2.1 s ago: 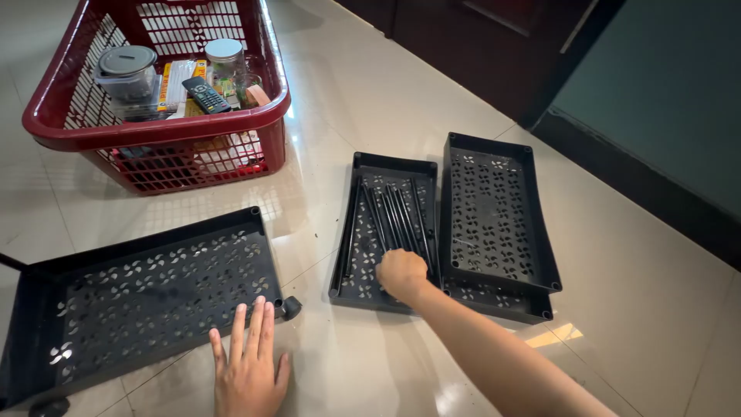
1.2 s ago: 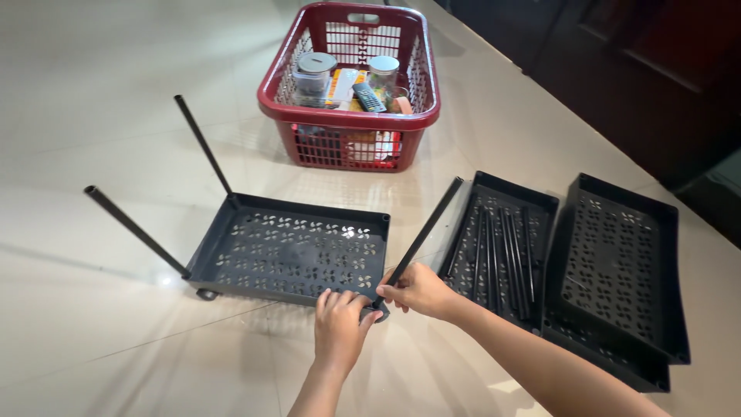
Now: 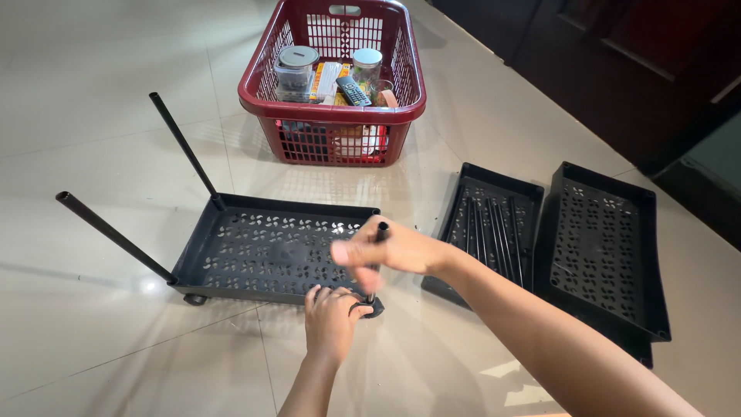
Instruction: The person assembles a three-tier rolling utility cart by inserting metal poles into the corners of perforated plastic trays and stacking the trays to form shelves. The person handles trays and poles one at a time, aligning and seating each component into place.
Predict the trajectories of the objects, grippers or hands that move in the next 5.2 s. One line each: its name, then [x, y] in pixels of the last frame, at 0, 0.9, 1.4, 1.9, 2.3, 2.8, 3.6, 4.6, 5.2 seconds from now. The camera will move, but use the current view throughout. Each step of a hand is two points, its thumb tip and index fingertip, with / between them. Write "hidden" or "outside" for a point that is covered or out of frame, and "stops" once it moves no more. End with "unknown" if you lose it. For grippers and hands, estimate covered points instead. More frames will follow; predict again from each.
black wheeled cart base tray: [281, 251] [276, 247] [278, 245] [284, 244] [267, 244] [260, 265] [261, 269] [312, 278] [330, 279]
black metal pole: [377, 257] [375, 253] [352, 268] [340, 273] [297, 298] [234, 343] [250, 343] [435, 270] [461, 258]
black metal pole: hidden hidden hidden [487, 237] [467, 195] [379, 204] [367, 234] [408, 166] [417, 160]
black perforated shelf tray: [600, 249] [600, 249] [600, 249] [600, 249] [600, 249] [600, 249] [600, 249] [613, 256] [577, 146]
left hand: [369, 305]/[362, 302] [370, 299]/[361, 291] [367, 302]/[355, 296] [363, 311]/[352, 292] [331, 330]/[327, 302] [283, 367]/[289, 343] [286, 375]/[286, 351] [426, 315]/[413, 300] [422, 292]/[413, 283]
right hand: [343, 258]/[375, 283] [347, 246]/[364, 260] [461, 259]/[473, 247] [470, 262]/[490, 241] [445, 211]/[450, 205] [360, 246]/[363, 233] [378, 303]/[389, 305] [553, 262]/[575, 240] [579, 215]/[585, 200]

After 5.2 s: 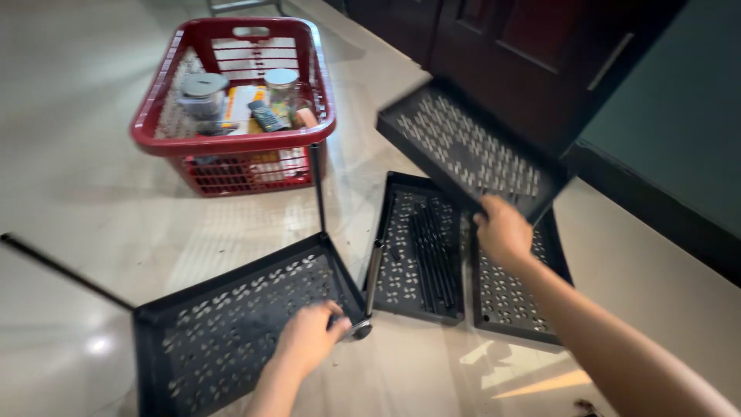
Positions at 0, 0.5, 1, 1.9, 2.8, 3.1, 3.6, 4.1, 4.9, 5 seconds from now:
black wheeled cart base tray: [243, 330] [257, 337] [240, 329] [292, 263] [237, 357] stops
black metal pole: [373, 280] [369, 290] [364, 277] [340, 266] hidden hidden outside stops
black metal pole: [318, 189] [314, 208] [315, 201] [308, 191] [311, 216] stops
black perforated shelf tray: [472, 151] [315, 80] [485, 146] [527, 227] [338, 63] [188, 142] [207, 190] [217, 218] [236, 199] [239, 195]
left hand: [347, 320]/[339, 312] [243, 249]/[228, 234] [370, 297]/[352, 277] [356, 310]/[348, 287] [129, 254]/[131, 236] [21, 349]/outside outside/[38, 383] outside [26, 386]/outside [40, 384]/outside
right hand: [478, 216]/[481, 201] [387, 178]/[385, 150] [492, 212]/[494, 196] [520, 279]/[531, 251] [395, 149]/[385, 124] [273, 211]/[251, 184] [274, 246]/[256, 220] [304, 272]/[268, 251] [349, 236]/[262, 227] [356, 234]/[270, 227]

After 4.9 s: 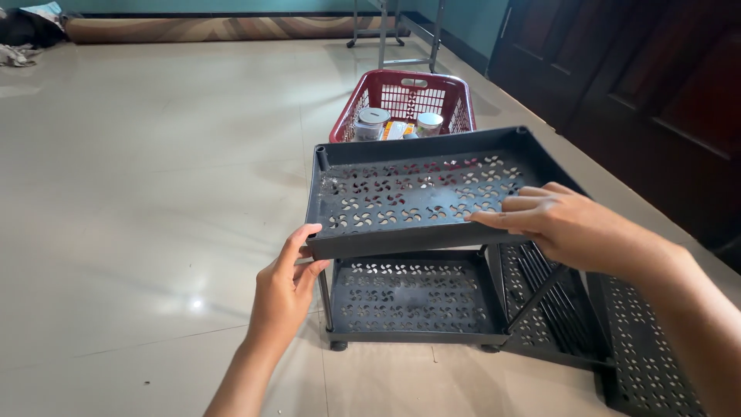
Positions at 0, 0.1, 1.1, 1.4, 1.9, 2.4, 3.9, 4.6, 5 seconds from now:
black perforated shelf tray: [434, 191] [438, 190] [442, 210] [463, 208] [451, 219] [429, 172] [588, 137] outside outside
left hand: [324, 258]/[316, 222] [328, 259]/[315, 219] [382, 284]/[366, 247] [375, 283]/[333, 245] [375, 282]/[351, 274] [382, 285]/[375, 270] [496, 136]/[480, 125] [734, 239]/[704, 244] outside/[733, 252]
right hand: [521, 230]/[460, 209] [527, 229]/[466, 210] [379, 56]/[386, 55] [295, 232]/[300, 198] [350, 228]/[356, 199] [380, 210]/[366, 174] outside outside outside

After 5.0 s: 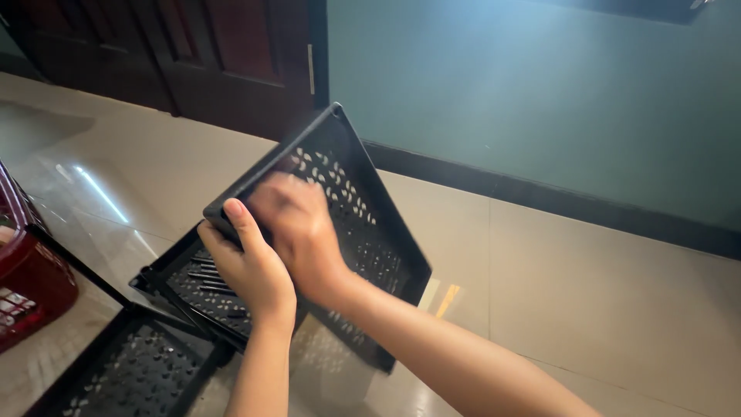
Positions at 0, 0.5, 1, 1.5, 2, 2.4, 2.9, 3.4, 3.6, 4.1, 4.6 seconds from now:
black perforated shelf tray: [336, 237] [320, 271] [272, 273] [281, 305] [250, 245] [228, 238] [258, 266] [271, 280] [292, 274] [219, 254] [3, 231]
dark cleaning cloth: [269, 197] [263, 234] [318, 304] [324, 251] [311, 334] [382, 383] [356, 333] [313, 252] [251, 250] [422, 348] [383, 405]
left hand: [232, 213]/[241, 214] [211, 217]/[226, 218] [174, 228]/[187, 234] [201, 255]/[200, 261] [138, 285]/[152, 264] [148, 255]/[139, 255] [100, 258]/[142, 258] [208, 270]/[221, 269] [218, 254]/[232, 255] [147, 254]/[156, 246] outside
right hand: [273, 222]/[262, 197] [277, 281]/[250, 261] [342, 322]/[337, 312] [340, 264]/[331, 236] [327, 344]/[317, 331] [355, 370]/[380, 362] [346, 400]/[356, 386] [325, 212]/[338, 216] [279, 307]/[252, 276] [402, 314]/[409, 308] [299, 244]/[293, 256]

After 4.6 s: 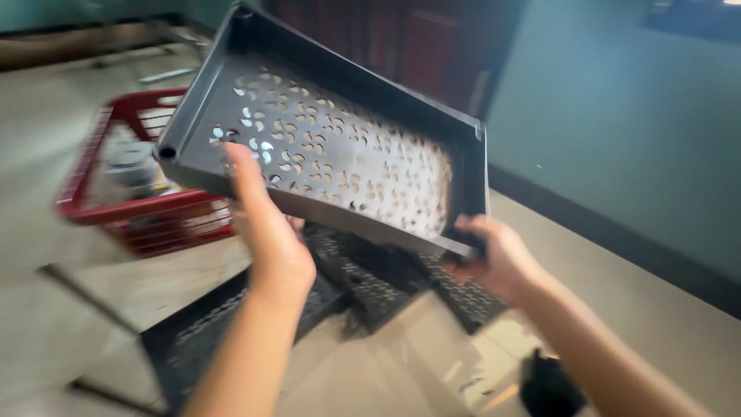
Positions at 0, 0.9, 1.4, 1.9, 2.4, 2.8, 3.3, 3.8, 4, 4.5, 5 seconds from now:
black wheeled cart base tray: [214, 330] [214, 330] [214, 330] [209, 340] [190, 338] [181, 334] [111, 350] [96, 354] [101, 361] [122, 375] [144, 405]
black metal pole: hidden [350, 244] [350, 244] [344, 259] [321, 261] [309, 270] [239, 302] [225, 304] [177, 370] outside outside
black metal pole: hidden hidden hidden hidden hidden hidden hidden hidden [205, 252] [206, 304] [213, 348]
black perforated shelf tray: [330, 145] [210, 225] [212, 231] [198, 236] [164, 244] [152, 238] [47, 250] [25, 259] outside [17, 271] [51, 262]
left hand: [229, 150]/[243, 141] [55, 335]/[94, 341] [62, 355]/[104, 359] [61, 344]/[99, 351] outside/[27, 359] outside [222, 299]/[212, 285] [208, 295]/[208, 284] [151, 341]/[166, 333] outside/[41, 405] [159, 311]/[142, 299]
right hand: [465, 218]/[453, 228] [321, 173]/[335, 183] [325, 173]/[337, 181] [338, 178]/[334, 205] [321, 188]/[309, 221] [306, 202]/[283, 222] [209, 245]/[206, 267] [206, 249]/[194, 270] [230, 243]/[230, 225] [178, 286]/[167, 280] [184, 339]/[169, 335]

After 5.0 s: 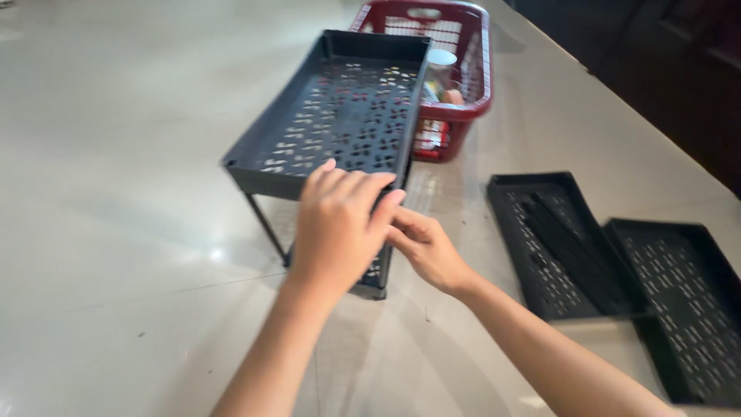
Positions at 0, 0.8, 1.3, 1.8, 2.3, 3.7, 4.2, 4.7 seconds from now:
black wheeled cart base tray: [359, 266] [366, 251] [361, 264] [387, 255] [372, 233] [410, 233] [392, 246] [442, 244]
black metal pole: [264, 226] [260, 214] [261, 231] [349, 267] [416, 281] [546, 173] hidden hidden
black metal pole: [389, 249] [391, 252] [392, 266] [465, 245] [487, 237] hidden hidden hidden
black perforated shelf tray: [336, 116] [347, 118] [340, 124] [386, 129] [381, 134] [432, 123] [437, 121] [489, 121]
left hand: [396, 197]/[387, 179] [392, 217]/[371, 190] [394, 223]/[373, 187] [288, 218]/[324, 217] [429, 263]/[431, 270] [264, 196]/[255, 177] [332, 168]/[336, 157] [427, 222]/[438, 228]
right hand: [385, 230]/[373, 220] [405, 191]/[369, 200] [387, 194]/[368, 206] [497, 161]/[475, 186] [394, 79]/[406, 16] [550, 142]/[519, 105] [418, 208]/[414, 191] [438, 184]/[441, 154]

